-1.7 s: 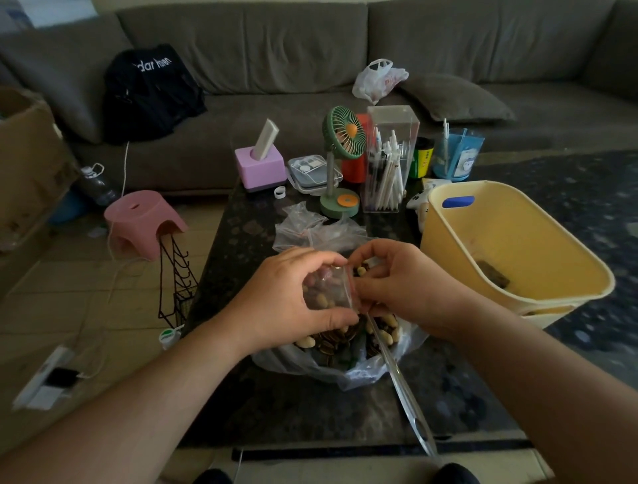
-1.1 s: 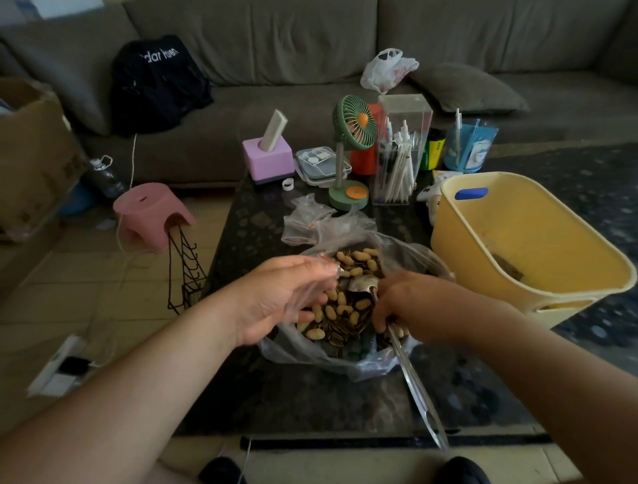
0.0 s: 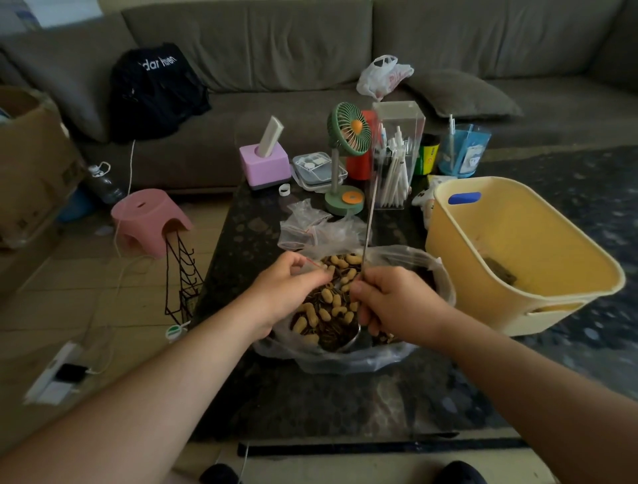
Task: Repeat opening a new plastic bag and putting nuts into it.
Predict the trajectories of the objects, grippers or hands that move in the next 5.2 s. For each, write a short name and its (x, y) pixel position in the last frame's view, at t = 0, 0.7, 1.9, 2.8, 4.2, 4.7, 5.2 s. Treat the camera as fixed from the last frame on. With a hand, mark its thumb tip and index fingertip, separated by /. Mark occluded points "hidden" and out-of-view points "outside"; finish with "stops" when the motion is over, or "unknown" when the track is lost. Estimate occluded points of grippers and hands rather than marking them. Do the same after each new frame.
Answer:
small clear zip bag: (307, 274) (300, 279) (318, 270) (338, 286) (297, 283) (296, 285) (299, 289)
long metal spoon: (366, 254) (391, 260) (435, 203) (378, 239) (380, 229) (366, 251) (375, 261)
left hand: (335, 267)/(321, 264) (323, 265)/(322, 259) (339, 291)/(326, 249) (361, 296)/(339, 256) (314, 272)/(304, 253) (310, 264)/(305, 259) (314, 270)/(314, 267)
right hand: (353, 284)/(355, 303) (373, 275)/(366, 291) (404, 224)/(393, 242) (368, 245)/(368, 249) (375, 253)/(387, 271) (349, 268)/(351, 281) (354, 270)/(344, 278)

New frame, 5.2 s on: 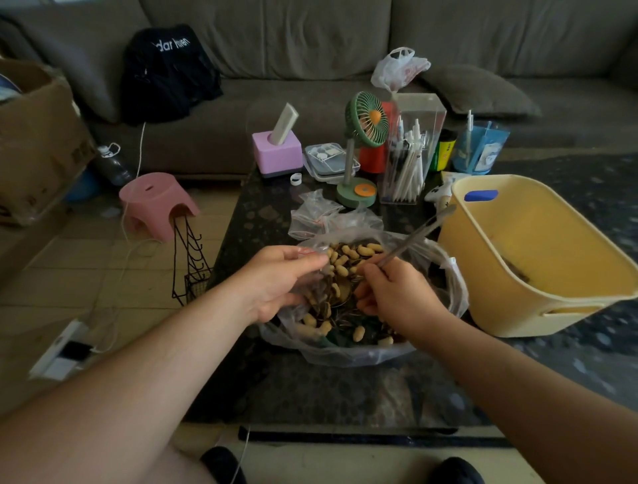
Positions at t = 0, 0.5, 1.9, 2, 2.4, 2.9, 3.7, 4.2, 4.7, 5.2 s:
small clear zip bag: (310, 278) (319, 265) (342, 267) (339, 264) (329, 264) (322, 258) (312, 257) (328, 268) (330, 267) (316, 267)
long metal spoon: (393, 253) (436, 225) (411, 239) (425, 236) (411, 229) (375, 239) (437, 226) (440, 203) (396, 235) (403, 277)
left hand: (327, 260)/(326, 257) (327, 257)/(325, 235) (364, 278)/(351, 255) (360, 274)/(348, 259) (350, 271)/(335, 248) (335, 245)/(317, 233) (323, 251)/(315, 220) (346, 285)/(333, 244) (352, 283)/(339, 244) (327, 272)/(324, 270)
right hand: (367, 263)/(357, 270) (403, 235)/(394, 246) (387, 238)/(378, 233) (394, 230)/(384, 225) (392, 244)/(393, 251) (360, 248)/(362, 262) (409, 234)/(395, 243) (408, 214)/(399, 229) (382, 238)/(370, 236) (392, 272)/(369, 252)

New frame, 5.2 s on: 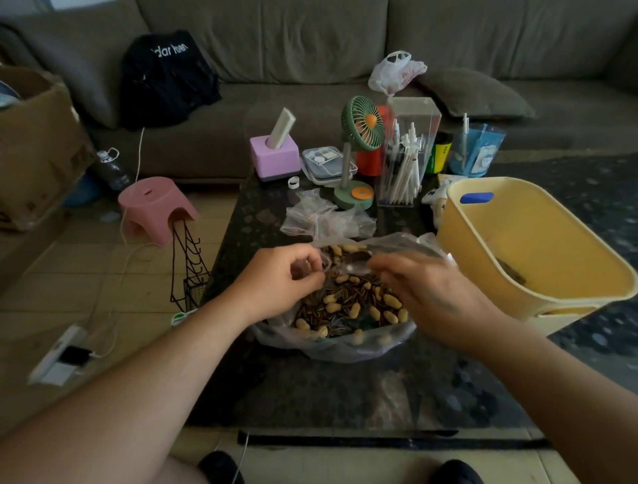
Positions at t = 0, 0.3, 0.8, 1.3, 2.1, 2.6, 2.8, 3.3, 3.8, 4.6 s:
small clear zip bag: (313, 270) (328, 269) (340, 272) (345, 265) (349, 265) (348, 266) (344, 265) (348, 264) stops
long metal spoon: (398, 279) (396, 329) stops
left hand: (324, 275)/(321, 273) (315, 261)/(322, 263) (326, 250)/(337, 249) (354, 280)/(358, 258) (334, 241)/(340, 242) (325, 244)/(340, 243) (323, 241)/(339, 243) (331, 240)/(341, 240) (332, 243)/(343, 243) (333, 248)/(342, 243)
right hand: (388, 275)/(366, 255) (390, 307)/(353, 284) (356, 260)/(356, 257) (359, 254)/(357, 253) (375, 243)/(370, 246) (374, 240)/(372, 247) (368, 241)/(365, 245) (367, 241)/(364, 244) (361, 243)/(359, 246) (354, 247)/(356, 246)

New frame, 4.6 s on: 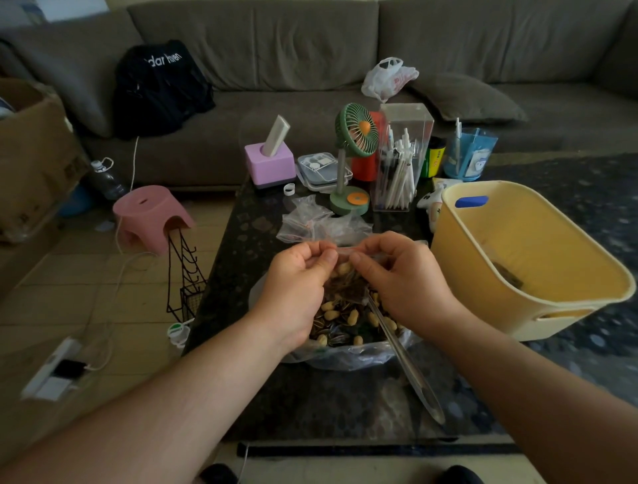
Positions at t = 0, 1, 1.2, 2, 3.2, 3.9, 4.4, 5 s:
small clear zip bag: (345, 276) (347, 278) (348, 280) (345, 283) (350, 277) (344, 282) (344, 284) (349, 289)
left hand: (329, 255)/(339, 250) (337, 260)/(343, 257) (336, 259)/(342, 257) (338, 261)/(341, 264) (332, 265)/(337, 261) (332, 262)/(337, 262) (333, 264)/(339, 262) (341, 272)/(345, 269)
right hand: (351, 255)/(352, 254) (354, 259)/(353, 255) (356, 258)/(353, 258) (353, 263)/(354, 268) (363, 260)/(365, 237) (354, 266)/(355, 266) (353, 266)/(353, 265) (350, 269)/(347, 267)

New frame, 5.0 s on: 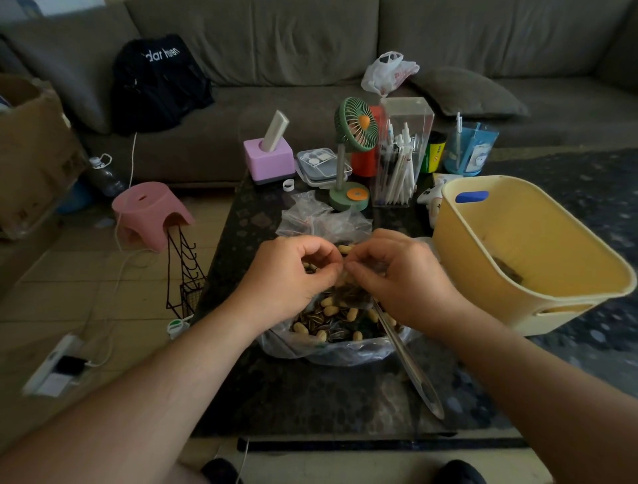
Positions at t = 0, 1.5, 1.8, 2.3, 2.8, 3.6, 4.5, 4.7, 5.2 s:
small clear zip bag: (348, 284) (341, 283) (347, 272) (343, 261) (345, 256) (360, 263) (536, 195) (535, 208) (534, 222)
yellow plastic basket: (528, 252) (528, 252) (528, 252) (528, 252) (528, 252) (528, 252) (528, 252) (528, 252) (505, 264)
left hand: (340, 267)/(344, 264) (337, 266)/(341, 267) (331, 255)/(336, 251) (329, 245)/(333, 244) (325, 239)/(337, 238) (355, 247)/(362, 246) (535, 175)/(537, 169) (525, 193)/(533, 194) (458, 191)/(446, 182)
right hand: (349, 264)/(347, 263) (358, 268)/(352, 264) (370, 252)/(362, 240) (371, 244)/(365, 252) (365, 238)/(358, 240) (370, 247)/(368, 245) (547, 167)/(543, 171) (537, 183)/(541, 186) (538, 190)/(535, 188)

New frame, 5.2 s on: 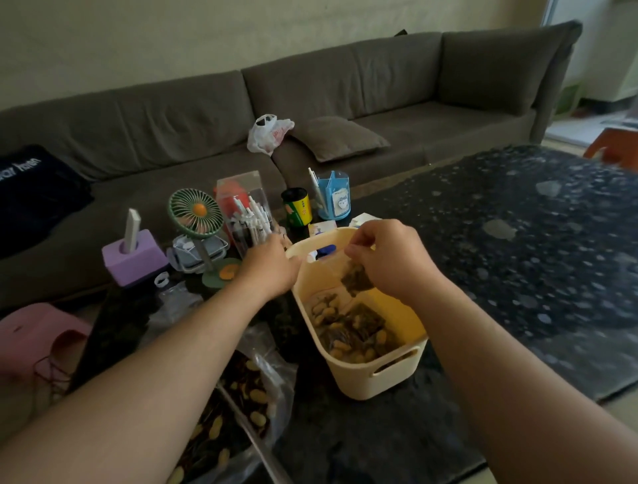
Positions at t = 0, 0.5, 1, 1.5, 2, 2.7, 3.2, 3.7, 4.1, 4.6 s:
small clear zip bag: (356, 274) (347, 286) hidden hidden hidden hidden hidden hidden hidden hidden
large clear plastic bag of peanuts and sunflower seeds: (229, 415) (229, 415) (229, 415) (217, 395) (224, 432) (213, 428) stops
yellow plastic basket: (358, 314) (365, 328) (376, 313) stops
small clear zip bag: hidden hidden hidden hidden hidden hidden hidden (170, 307) (157, 319) (154, 404)
left hand: (297, 256)/(289, 247) (293, 259)/(308, 251) (193, 327)/(212, 328) (171, 444)/(172, 452) (162, 480)/outside (177, 321)/(186, 317) (190, 316)/(190, 317) (197, 331)/(195, 317) (154, 318)/(156, 279) (135, 377)/(144, 368)
right hand: (349, 244)/(347, 243) (357, 275)/(348, 252) (205, 357)/(190, 359) (225, 424)/(228, 404) (242, 400)/(244, 399) (241, 394)/(245, 393) (220, 369)/(221, 371) (212, 368)/(210, 370) (209, 352)/(204, 340) (153, 402)/(172, 394)

